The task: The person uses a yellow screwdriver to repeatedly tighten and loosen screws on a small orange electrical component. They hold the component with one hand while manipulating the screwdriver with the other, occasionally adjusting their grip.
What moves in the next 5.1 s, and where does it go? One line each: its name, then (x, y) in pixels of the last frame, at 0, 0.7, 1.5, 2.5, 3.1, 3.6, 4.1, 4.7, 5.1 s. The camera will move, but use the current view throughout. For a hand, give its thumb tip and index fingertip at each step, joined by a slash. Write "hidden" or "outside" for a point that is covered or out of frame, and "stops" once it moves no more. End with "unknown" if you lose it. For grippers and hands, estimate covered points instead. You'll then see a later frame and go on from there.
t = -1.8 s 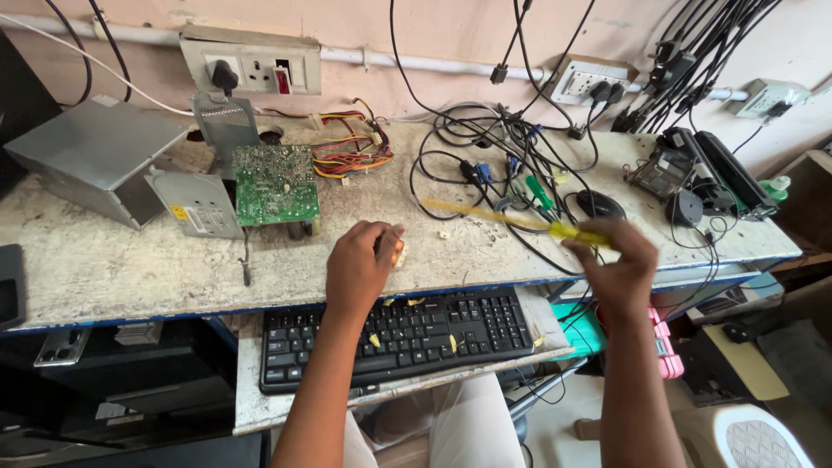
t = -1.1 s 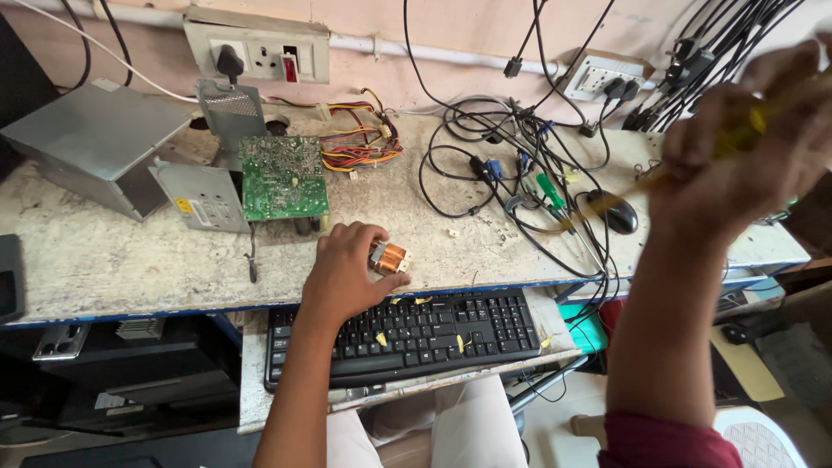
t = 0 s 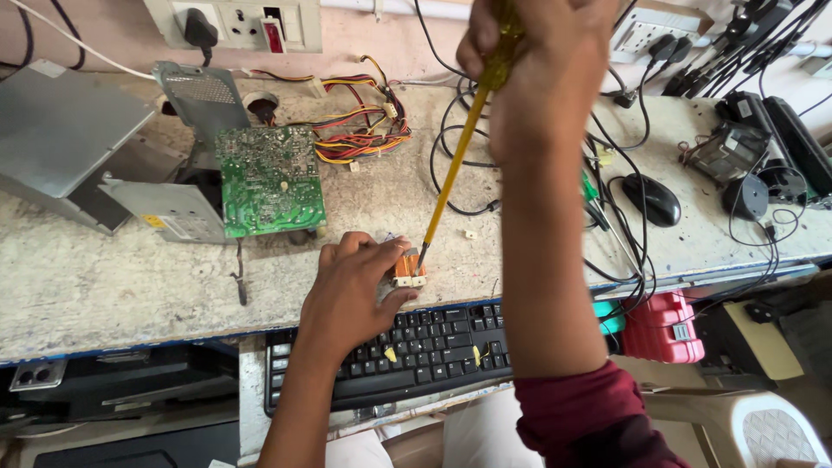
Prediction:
long yellow screwdriver: (469, 127) (499, 149) (333, 271) (512, 192) (523, 193) (552, 185) (673, 238) (544, 227) (529, 231)
small orange coil transformer: (408, 268) (412, 267) (404, 247) (402, 256) (400, 260) (407, 262) (406, 264) (404, 274) (400, 274)
left hand: (413, 298)/(407, 242) (415, 300)/(409, 243) (399, 269)/(395, 242) (396, 281)/(394, 231) (396, 282)/(398, 237) (409, 296)/(400, 241) (410, 298)/(400, 242) (410, 306)/(398, 252) (409, 306)/(397, 253)
right hand: outside outside/(589, 10) (150, 318)/(168, 313) (469, 289)/(501, 295) (472, 283)/(497, 293) (484, 283)/(505, 288) outside (683, 162)/(673, 162) (641, 171)/(633, 173)

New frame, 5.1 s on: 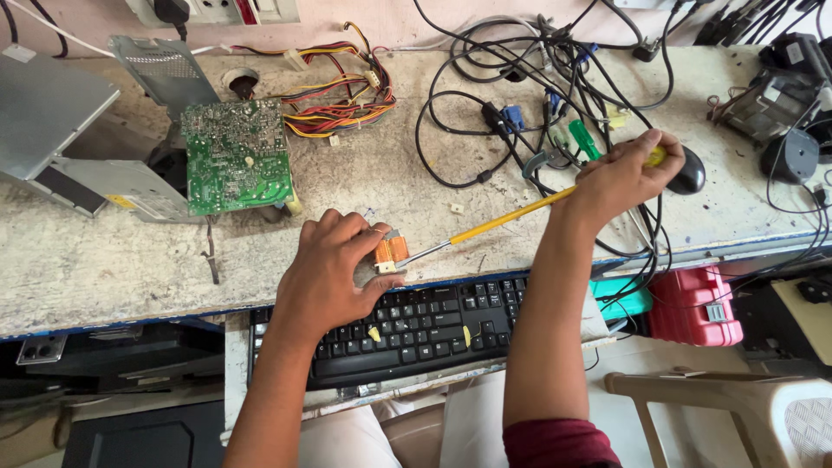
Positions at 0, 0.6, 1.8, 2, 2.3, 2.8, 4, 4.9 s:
long yellow screwdriver: (536, 205) (549, 286) (546, 188) (540, 168) (534, 159) (592, 174) hidden hidden
left hand: (400, 285)/(386, 231) (400, 272)/(387, 224) (385, 291)/(398, 239) (395, 286)/(387, 229) (413, 275)/(374, 216) (393, 268)/(394, 215) (400, 278)/(397, 233) (401, 274)/(397, 235)
right hand: (660, 133)/(652, 136) (631, 331)/(636, 298) (748, 109)/(781, 46) (749, 67)/(673, 56) (743, 51)/(688, 42) outside unknown

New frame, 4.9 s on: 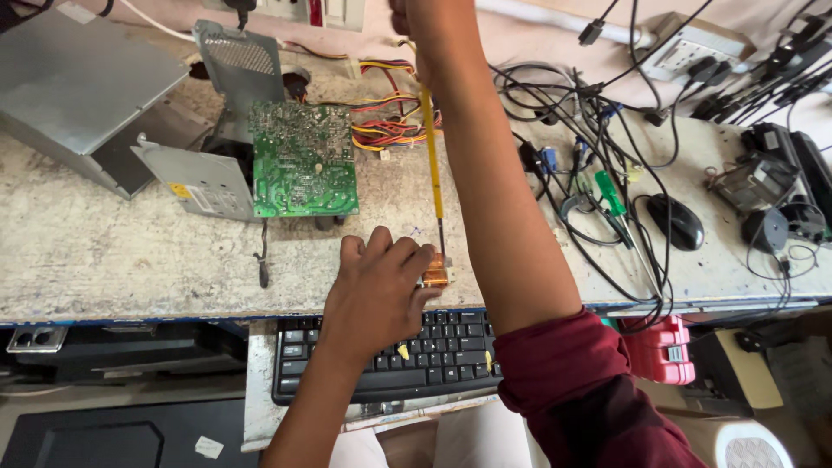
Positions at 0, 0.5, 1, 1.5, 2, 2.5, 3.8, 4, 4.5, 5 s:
long yellow screwdriver: hidden hidden hidden (451, 122) (453, 133) (445, 137) (466, 136) (479, 131) (585, 186) (629, 321)
small orange coil transformer: (434, 270) (439, 272) (433, 271) (431, 271) (435, 277) (435, 278) (434, 275) (434, 273) (426, 264) (414, 251)
left hand: (427, 293)/(429, 255) (436, 289)/(431, 247) (432, 290)/(427, 252) (428, 288)/(424, 251) (432, 294)/(430, 257) (431, 295)/(431, 254) (436, 290)/(431, 253) (435, 288)/(429, 252) (431, 283)/(420, 246) (423, 272)/(406, 233)

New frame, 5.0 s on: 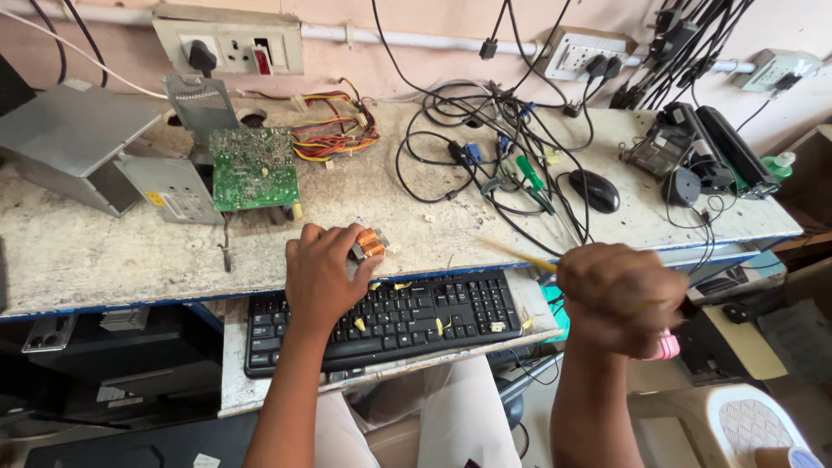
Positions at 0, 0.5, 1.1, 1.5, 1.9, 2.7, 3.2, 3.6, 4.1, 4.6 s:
long yellow screwdriver: (553, 269) (593, 286) (488, 285) (487, 293) (495, 258) (467, 238) stops
small orange coil transformer: (369, 243) (360, 240) (368, 243) (361, 239) (361, 244) (346, 236) (360, 239) (364, 240) (363, 239) (362, 247)
left hand: (380, 260)/(360, 228) (370, 255)/(356, 224) (370, 264)/(368, 223) (368, 257)/(357, 220) (367, 262)/(362, 223) (347, 252)/(337, 218) (356, 263)/(344, 228) (371, 261)/(355, 224) (375, 264)/(347, 216) (371, 268)/(346, 218)
right hand: (684, 309)/(629, 316) (629, 393)/(635, 368) (386, 261)/(393, 240) (404, 262)/(406, 251) (395, 228)/(407, 212) (365, 256)/(364, 221) (376, 251)/(368, 221) (382, 247)/(367, 226) (384, 249)/(381, 240) (382, 250)/(381, 233)

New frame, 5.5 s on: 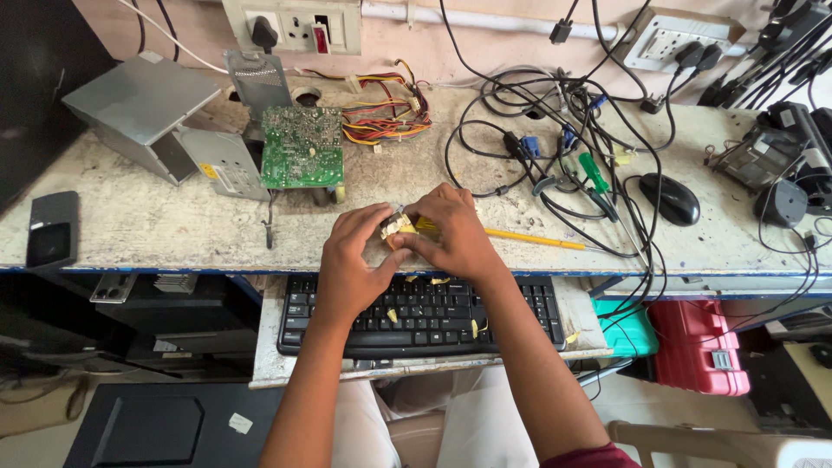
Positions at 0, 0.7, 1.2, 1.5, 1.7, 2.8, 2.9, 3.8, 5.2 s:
long yellow screwdriver: (511, 235) (511, 235) (518, 237) (542, 209) (608, 154) (524, 149) (521, 152) (521, 159) (524, 170)
small orange coil transformer: (398, 230) (406, 227) (403, 225) (410, 236) (413, 243) (424, 256) (425, 256) (430, 262) (434, 270)
left hand: (403, 254)/(391, 209) (408, 248)/(402, 213) (408, 243)/(394, 203) (408, 255)/(402, 206) (412, 274)/(407, 209) (431, 282)/(413, 223) (432, 282)/(414, 224) (441, 288)/(416, 239) (442, 295)/(419, 245)
right hand: (395, 246)/(405, 218) (403, 237)/(406, 216) (443, 231)/(450, 211) (481, 195)/(490, 174) (575, 141)/(611, 108) (599, 7)/outside (601, 2)/outside (623, 38)/(659, 7) (670, 21)/(644, 72)

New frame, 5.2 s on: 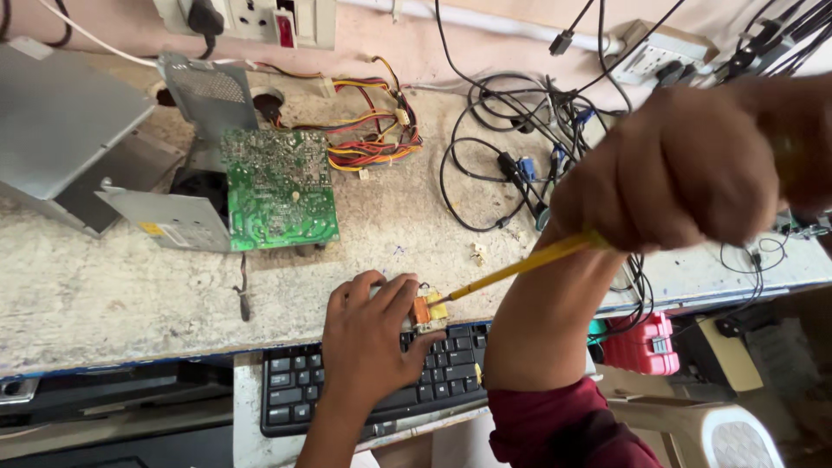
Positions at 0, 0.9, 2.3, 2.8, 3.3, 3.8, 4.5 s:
long yellow screwdriver: (572, 244) (557, 216) (526, 176) (556, 230) (575, 212) (578, 231) (548, 216)
small orange coil transformer: (429, 309) (419, 301) (421, 293) (422, 299) (426, 308) (418, 298) (409, 283)
left hand: (440, 337)/(411, 282) (431, 332)/(407, 278) (434, 318)/(403, 269) (437, 322)/(404, 273) (438, 331)/(404, 281) (434, 318)/(399, 274) (433, 299)/(391, 265)
right hand: (819, 142)/(793, 206) outside/(689, 122) (717, 7)/(660, 64) outside/(777, 191) (761, 86)/(702, 127) outside/(717, 185) (770, 56)/(647, 123)

